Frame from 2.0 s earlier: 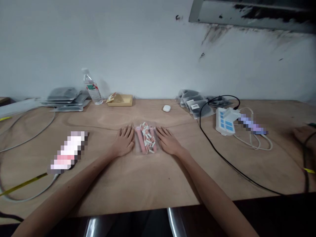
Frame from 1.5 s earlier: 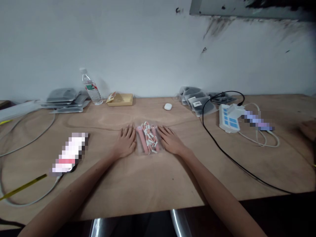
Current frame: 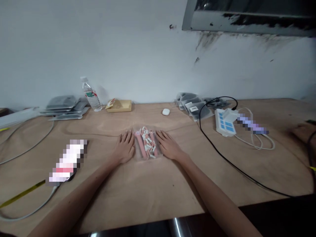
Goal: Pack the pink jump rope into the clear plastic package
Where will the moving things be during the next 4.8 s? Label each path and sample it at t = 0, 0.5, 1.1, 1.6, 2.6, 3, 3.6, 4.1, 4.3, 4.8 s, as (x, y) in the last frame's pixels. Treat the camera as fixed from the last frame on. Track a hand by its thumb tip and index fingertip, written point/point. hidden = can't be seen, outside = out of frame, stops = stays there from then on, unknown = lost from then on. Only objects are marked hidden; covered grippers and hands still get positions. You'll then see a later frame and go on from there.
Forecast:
pink jump rope with beaded cord: (147, 143) (147, 143) (147, 144) (140, 142) (139, 145) stops
clear plastic bag: (147, 144) (147, 144) (147, 144) (139, 141) (136, 145) (136, 145) (135, 145) (136, 143) stops
left hand: (134, 146)/(134, 135) (134, 146)/(134, 135) (137, 144)/(137, 134) (138, 137)/(139, 130) (145, 159)/(144, 136) (145, 158)/(145, 137) (146, 159)/(145, 136) (145, 158)/(144, 137) (145, 157)/(143, 137) (145, 159)/(147, 136)
right hand: (159, 144)/(154, 134) (160, 144)/(155, 135) (158, 141)/(160, 127) (155, 143)/(150, 137) (149, 163)/(147, 140) (155, 150)/(150, 142) (151, 143)/(150, 144) (159, 140)/(155, 140) (159, 141)/(154, 139) (150, 148)/(148, 139)

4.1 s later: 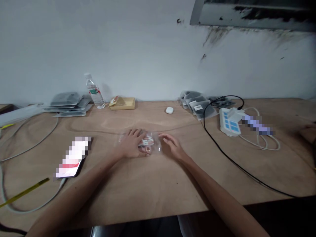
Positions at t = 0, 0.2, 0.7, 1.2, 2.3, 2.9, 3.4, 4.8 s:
pink jump rope with beaded cord: (142, 143) (142, 143) (142, 142) (144, 144) (153, 143) (163, 134) (170, 134) (151, 141)
clear plastic bag: (140, 142) (140, 142) (141, 141) (142, 143) (141, 140) (137, 133) (136, 123) (143, 120)
left hand: (148, 156)/(148, 135) (148, 155)/(147, 135) (149, 157)/(150, 135) (150, 160)/(152, 137) (144, 156)/(146, 132) (136, 140)/(138, 130) (130, 130)/(133, 126) (147, 149)/(146, 133)
right hand: (163, 139)/(158, 138) (162, 140)/(158, 138) (153, 147)/(152, 138) (155, 144)/(153, 142) (160, 152)/(155, 135) (166, 140)/(162, 129) (173, 140)/(170, 129) (153, 151)/(153, 130)

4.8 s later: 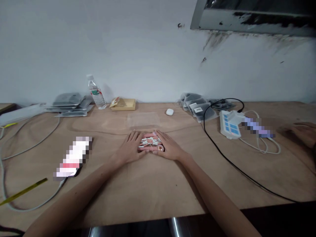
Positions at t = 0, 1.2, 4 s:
pink jump rope with beaded cord: (151, 142) (147, 132) (149, 145)
left hand: (147, 150)/(146, 135) (149, 145)/(150, 140) (153, 148)/(156, 146)
right hand: (153, 153)/(153, 131) (176, 124)/(158, 124) unknown

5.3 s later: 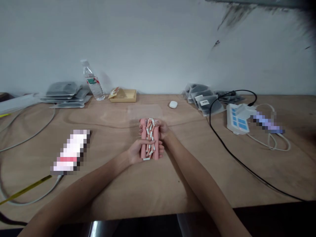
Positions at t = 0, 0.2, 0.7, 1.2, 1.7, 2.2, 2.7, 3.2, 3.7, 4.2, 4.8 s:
pink jump rope with beaded cord: (150, 139) (150, 138) (147, 125) (152, 135) (152, 136) (151, 137) (152, 136) (152, 137) (149, 137) (150, 138) (152, 139)
left hand: (155, 143)/(161, 143) (154, 143)/(160, 143) (151, 136)/(151, 136) (153, 144)/(149, 129) (151, 142)/(151, 129) (150, 146)/(152, 130) (149, 145)/(151, 130) (150, 145)/(151, 130) (147, 142)/(149, 129) (146, 142)/(147, 129) (150, 145)/(151, 129)
right hand: (152, 122)/(142, 121) (153, 123)/(143, 121) (159, 114)/(150, 110) (169, 130)/(167, 124) (160, 138)/(156, 125) (157, 149)/(156, 125) (158, 143)/(158, 123) (157, 143)/(158, 125) (153, 145)/(154, 126) stops

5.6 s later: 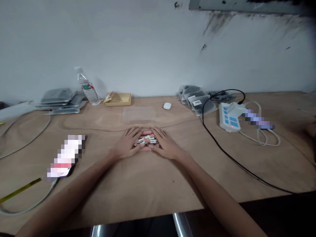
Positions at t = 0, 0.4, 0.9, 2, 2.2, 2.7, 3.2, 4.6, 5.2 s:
pink jump rope with beaded cord: (146, 140) (143, 141) (143, 141) (156, 137) (156, 136) (156, 136) (155, 136) (152, 134) (149, 135)
clear plastic bag: (139, 114) (139, 114) (133, 122) (129, 131) (129, 133) (131, 134) stops
left hand: (142, 143)/(145, 130) (134, 131)/(134, 121) (132, 130)/(132, 123) (131, 135)/(132, 124) (134, 141)/(135, 126) (137, 144)/(136, 125) (137, 144)/(136, 126) (138, 143)/(136, 125) (141, 145)/(139, 129)
right hand: (149, 146)/(149, 128) (148, 149)/(148, 129) (148, 151)/(143, 136) (157, 146)/(157, 127) (157, 144)/(157, 127) (158, 143)/(157, 128) (157, 142)/(150, 135) (159, 134)/(156, 126) (159, 133)/(155, 125)

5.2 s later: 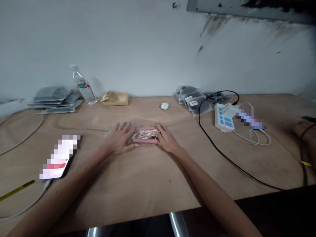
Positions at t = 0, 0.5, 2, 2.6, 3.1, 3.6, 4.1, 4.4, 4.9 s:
pink jump rope with beaded cord: (147, 135) (145, 138) (138, 139) (137, 141) (137, 140) (136, 138) stops
clear plastic bag: (128, 135) (129, 136) (132, 138) (132, 140) (133, 139) (131, 137) stops
left hand: (138, 145)/(137, 129) (139, 148)/(137, 129) (141, 149)/(140, 130) (144, 151)/(143, 132) (144, 150)/(142, 131) (143, 146)/(139, 129) (142, 148)/(137, 128) stops
right hand: (157, 133)/(152, 125) (156, 139)/(152, 126) (151, 146)/(149, 130) (147, 145)/(146, 133) (150, 145)/(149, 130) (151, 139)/(145, 133) (150, 142)/(144, 135) (155, 136)/(151, 130) (148, 142)/(144, 131)

